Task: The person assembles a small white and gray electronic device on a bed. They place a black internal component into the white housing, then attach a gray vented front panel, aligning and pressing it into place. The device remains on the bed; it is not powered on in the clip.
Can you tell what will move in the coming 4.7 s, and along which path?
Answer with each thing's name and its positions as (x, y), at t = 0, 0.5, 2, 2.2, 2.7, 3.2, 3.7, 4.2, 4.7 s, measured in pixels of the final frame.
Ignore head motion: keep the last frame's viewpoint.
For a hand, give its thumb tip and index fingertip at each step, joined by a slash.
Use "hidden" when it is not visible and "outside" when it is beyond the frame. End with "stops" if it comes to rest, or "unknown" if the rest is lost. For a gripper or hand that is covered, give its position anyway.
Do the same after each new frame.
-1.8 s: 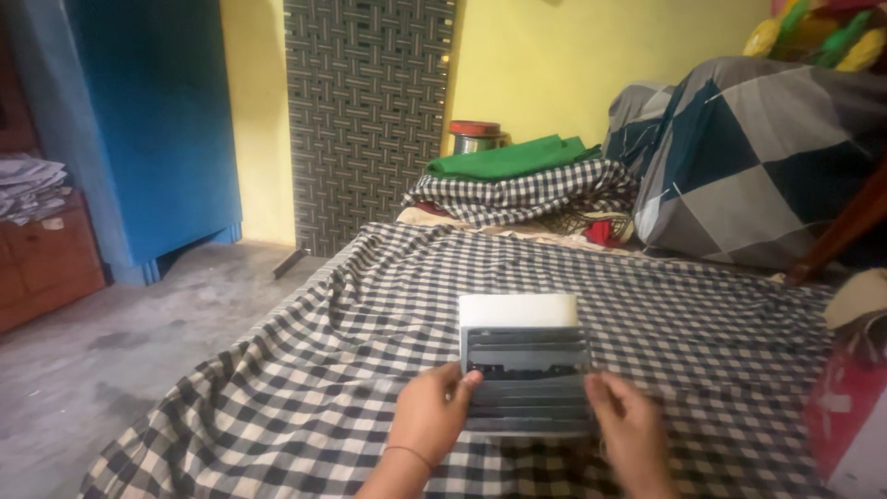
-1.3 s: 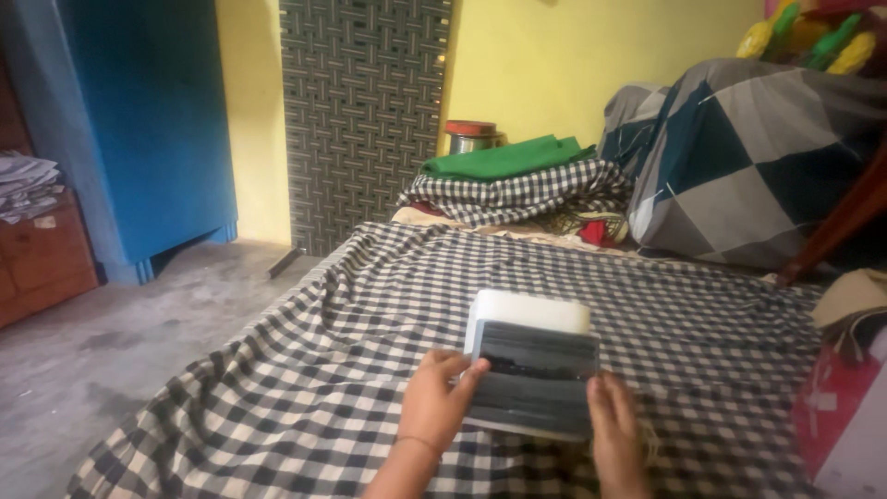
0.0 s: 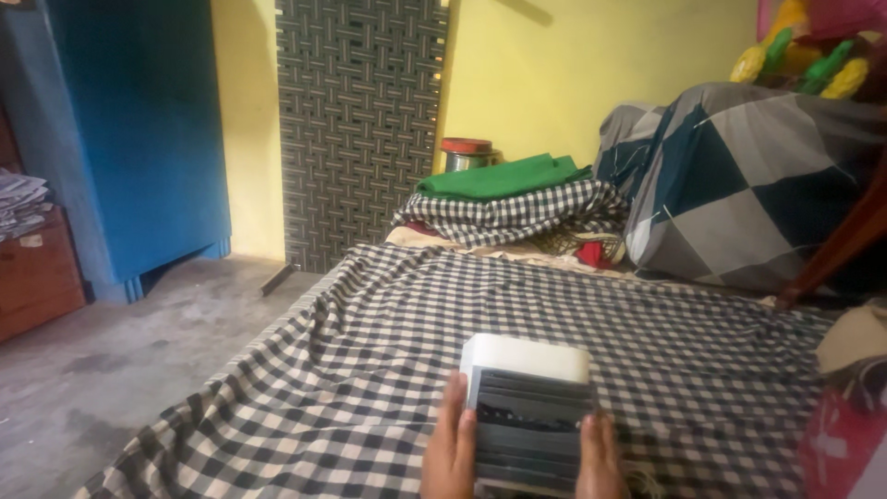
white mini air cooler housing: (527, 385) (522, 366) (490, 384) stops
gray vented front panel: (531, 430) (523, 404) (484, 447) (477, 445) (464, 440) stops
left hand: (465, 407)/(456, 373) (465, 384)/(461, 363) (406, 439)/(413, 426) (419, 451)/(420, 436) (423, 452)/(422, 439) (423, 451)/(420, 438) (422, 451)/(417, 435) (419, 449)/(415, 432) (415, 449)/(411, 428)
right hand: (597, 417)/(603, 414) (592, 392)/(588, 394) (523, 468)/(542, 448) (478, 476)/(482, 468) (445, 463)/(455, 459) (447, 453)/(460, 456) (448, 454)/(456, 454) (454, 453)/(462, 455) (463, 448)/(469, 449)

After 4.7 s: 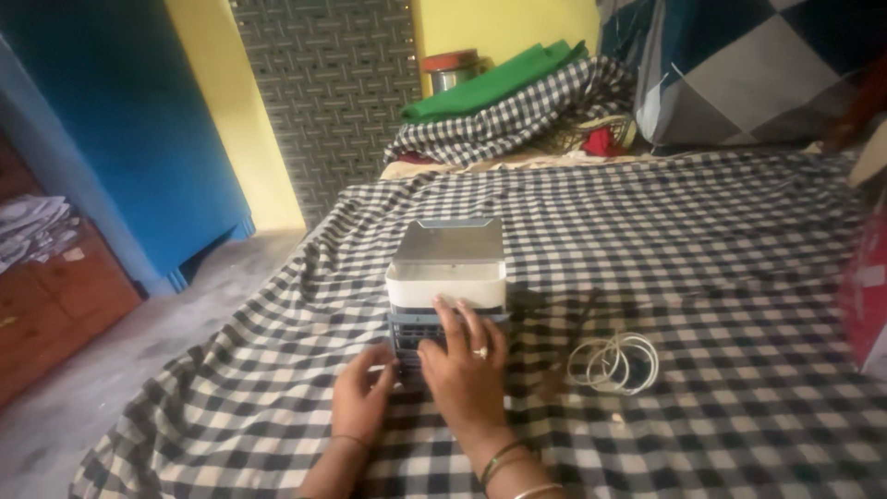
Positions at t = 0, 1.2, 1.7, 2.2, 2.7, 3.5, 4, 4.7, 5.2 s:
gray vented front panel: (432, 344) (435, 347) (432, 346) (433, 345) (440, 347) (464, 352) stops
left hand: (394, 367)/(389, 350) (396, 367)/(391, 354) (394, 367)/(389, 353) (394, 368)/(388, 353) (387, 372)/(386, 349) (390, 377)/(387, 354) (387, 369)/(382, 354) (372, 361)/(370, 353) (376, 363)/(363, 341)
right hand: (421, 354)/(427, 354) (420, 357)/(427, 355) (419, 356)/(425, 350) (418, 356)/(423, 351) (428, 361)/(425, 355) (505, 368)/(505, 360) (535, 350)/(536, 340) (553, 408)/(545, 383) (533, 298)/(533, 299)

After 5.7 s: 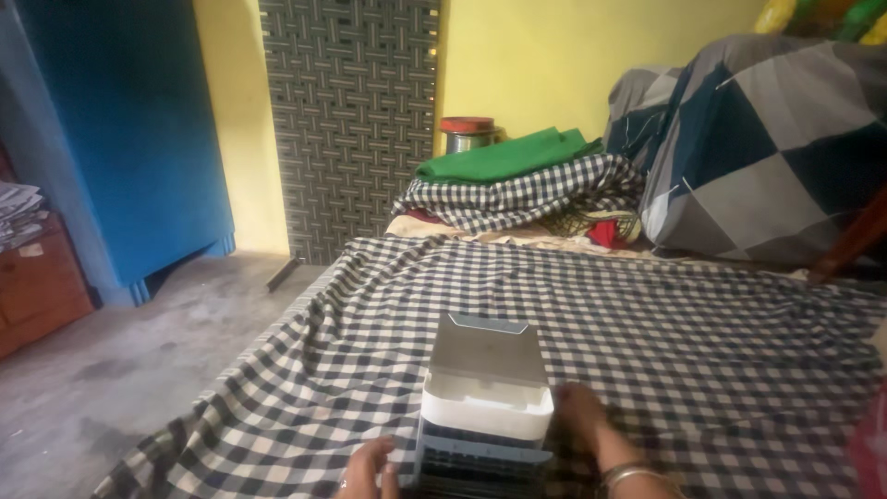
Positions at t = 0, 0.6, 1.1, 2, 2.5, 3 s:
flat translucent gray cover strip: (578, 418) (582, 324) (560, 334) (519, 364) (511, 375) (509, 377)
left hand: (385, 457)/(383, 441) (482, 392)/(474, 369) (478, 393)/(474, 360) (489, 387)/(482, 362) (486, 383)/(482, 355) (475, 383)/(483, 363)
right hand: (539, 400)/(547, 389) (598, 355)/(588, 355) (558, 368)/(563, 356) (569, 388)/(565, 360) (562, 392)/(554, 369) (561, 390)/(556, 372)

